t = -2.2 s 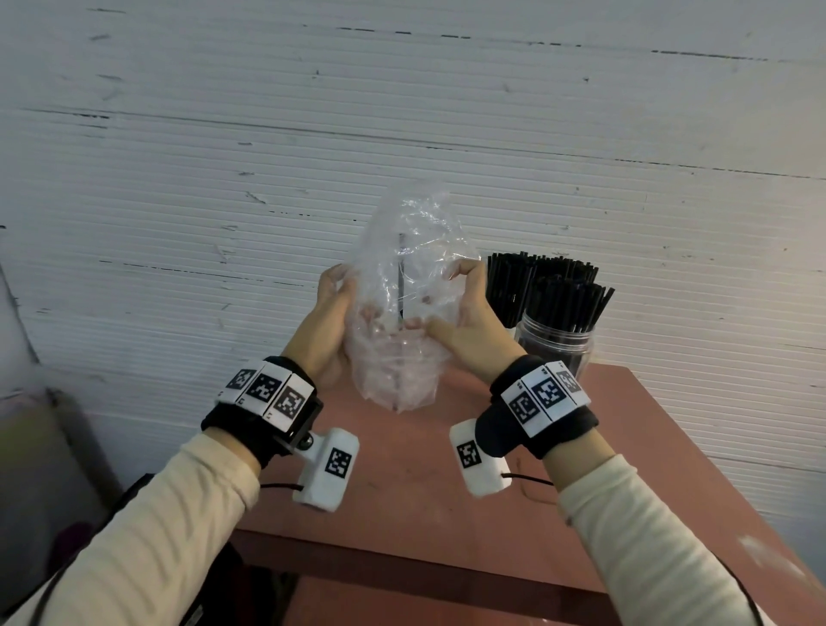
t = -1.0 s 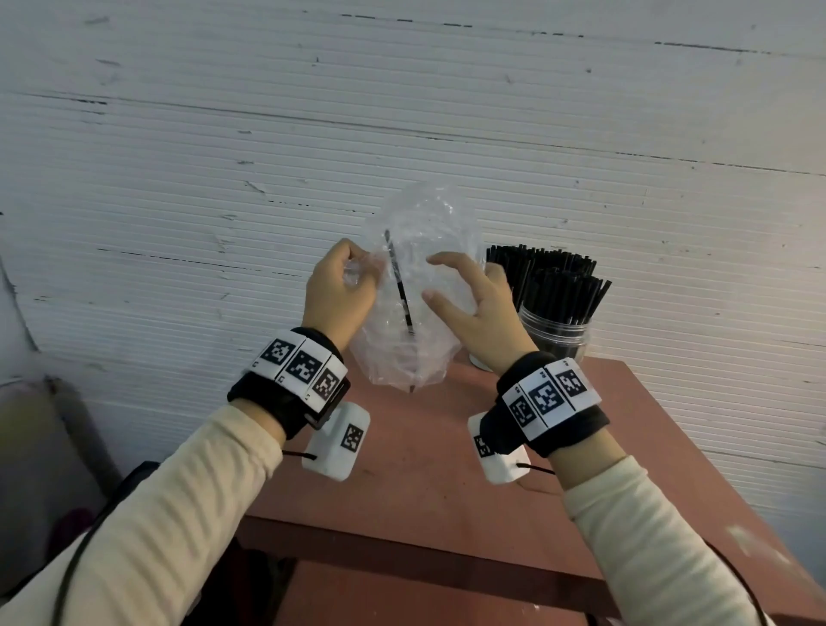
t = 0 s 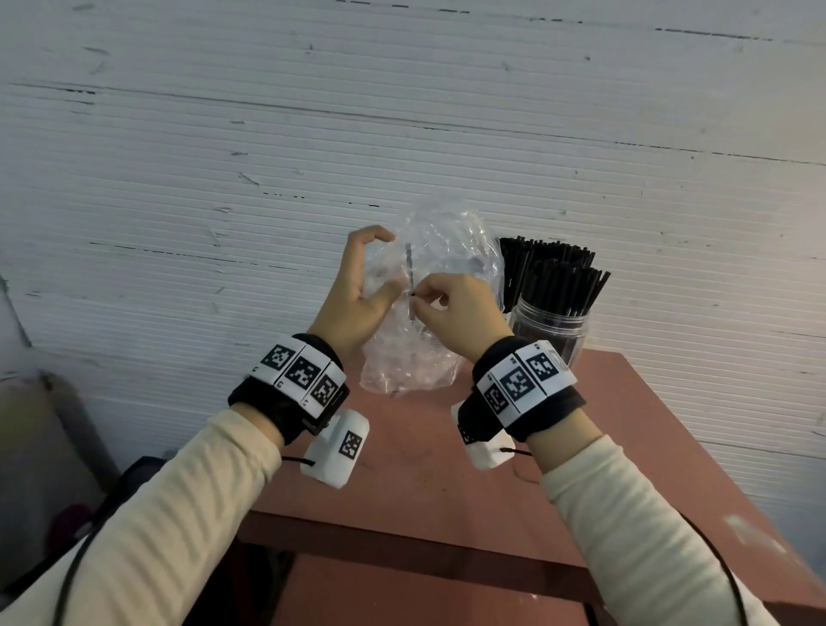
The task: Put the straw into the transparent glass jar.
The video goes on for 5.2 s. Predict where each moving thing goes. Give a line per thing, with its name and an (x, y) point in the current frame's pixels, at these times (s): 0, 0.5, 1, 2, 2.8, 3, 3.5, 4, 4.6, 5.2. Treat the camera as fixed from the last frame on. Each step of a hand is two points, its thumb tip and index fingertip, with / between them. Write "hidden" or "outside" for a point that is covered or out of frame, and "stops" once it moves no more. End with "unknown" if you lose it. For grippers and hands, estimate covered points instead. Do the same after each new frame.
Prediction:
clear plastic bag: (423, 292) (419, 307) (464, 358) (439, 330) stops
single black bendy straw: (410, 307) (457, 268) (584, 251) (632, 192) (612, 207) (618, 208) (582, 251) (579, 266) (580, 271) hidden
left hand: (404, 284)/(396, 239) (387, 263)/(381, 238) (453, 314)/(434, 296) (572, 334)/(536, 284) (561, 341)/(535, 293) (559, 342)/(533, 293) stops
right hand: (409, 297)/(409, 303) (457, 266)/(459, 267) (617, 247)/(620, 223) (597, 252)/(595, 260) (583, 267)/(596, 280) (585, 268)/(592, 276) (571, 275)/(577, 281) (575, 273)/(576, 284) (577, 273)/(575, 283) (578, 282)/(576, 294)

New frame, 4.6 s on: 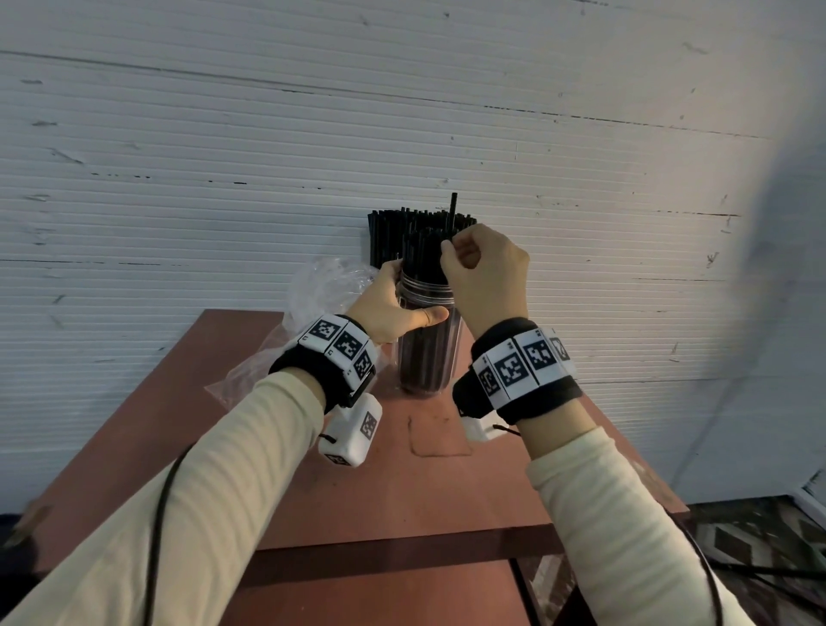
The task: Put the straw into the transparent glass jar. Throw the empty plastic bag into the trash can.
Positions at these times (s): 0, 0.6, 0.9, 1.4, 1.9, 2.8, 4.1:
clear plastic bag: (306, 316) (306, 316) (306, 316) (306, 316) (306, 316) (306, 316) (320, 230)
transparent glass jar of black straws: (429, 329) (429, 329) (429, 329) (442, 322) (529, 293) (491, 278) (491, 278)
left hand: (445, 312)/(410, 265) (441, 315)/(411, 266) (451, 311)/(414, 266) (439, 320)/(425, 271) (417, 265)/(357, 228) (401, 271)/(370, 244) (279, 226)/(268, 186)
right hand: (448, 239)/(448, 249) (451, 249)/(451, 261) (438, 263)/(463, 257) (448, 291)/(467, 268) (529, 270)/(562, 250) (492, 254)/(535, 236) (347, 252)/(361, 207)

